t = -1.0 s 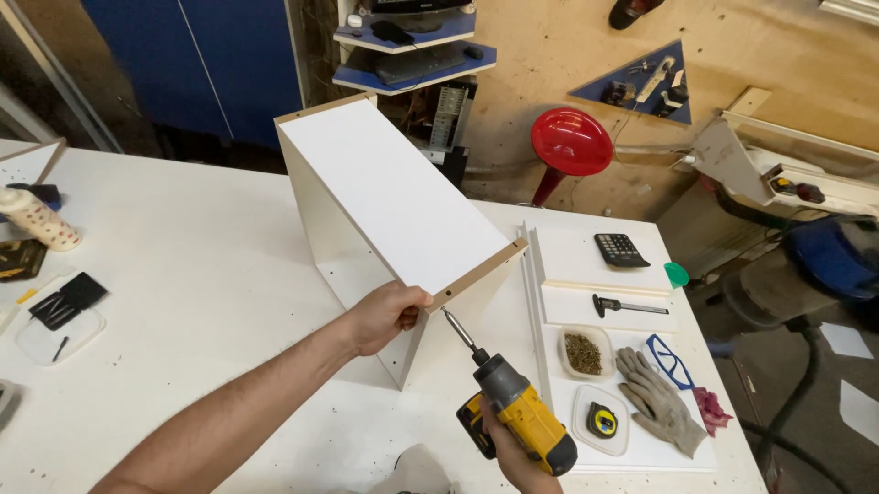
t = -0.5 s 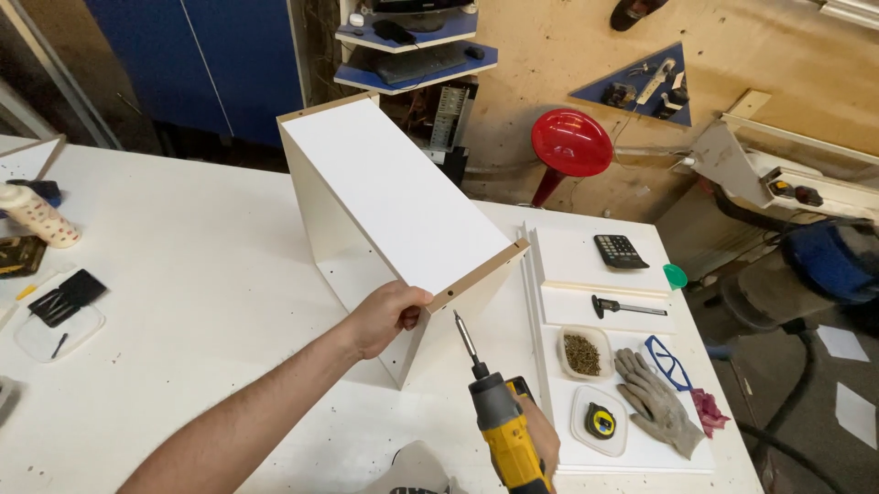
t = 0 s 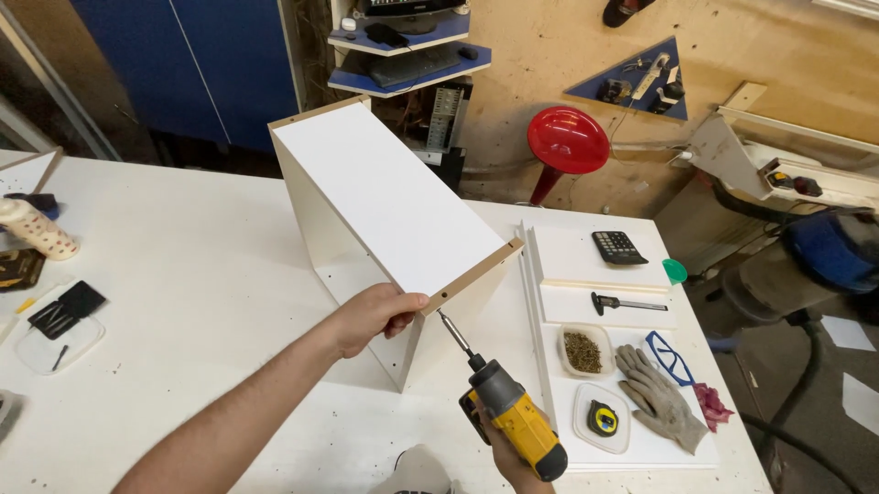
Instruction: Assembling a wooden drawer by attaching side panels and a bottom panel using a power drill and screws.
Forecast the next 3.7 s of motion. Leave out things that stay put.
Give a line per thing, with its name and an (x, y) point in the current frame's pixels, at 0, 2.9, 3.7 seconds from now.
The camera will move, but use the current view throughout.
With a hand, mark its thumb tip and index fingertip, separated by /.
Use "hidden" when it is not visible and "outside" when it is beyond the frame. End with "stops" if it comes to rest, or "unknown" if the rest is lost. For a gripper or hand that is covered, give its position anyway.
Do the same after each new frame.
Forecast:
yellow and black cordless impact driver: (511, 414) (552, 432) hidden
white wooden drawer: (386, 228) (421, 245) (362, 250)
left hand: (425, 299)/(396, 317) (416, 319)/(398, 283) (341, 311)/(335, 292)
right hand: (479, 404)/(498, 408) (649, 415)/(631, 382) (531, 292)/(514, 305)

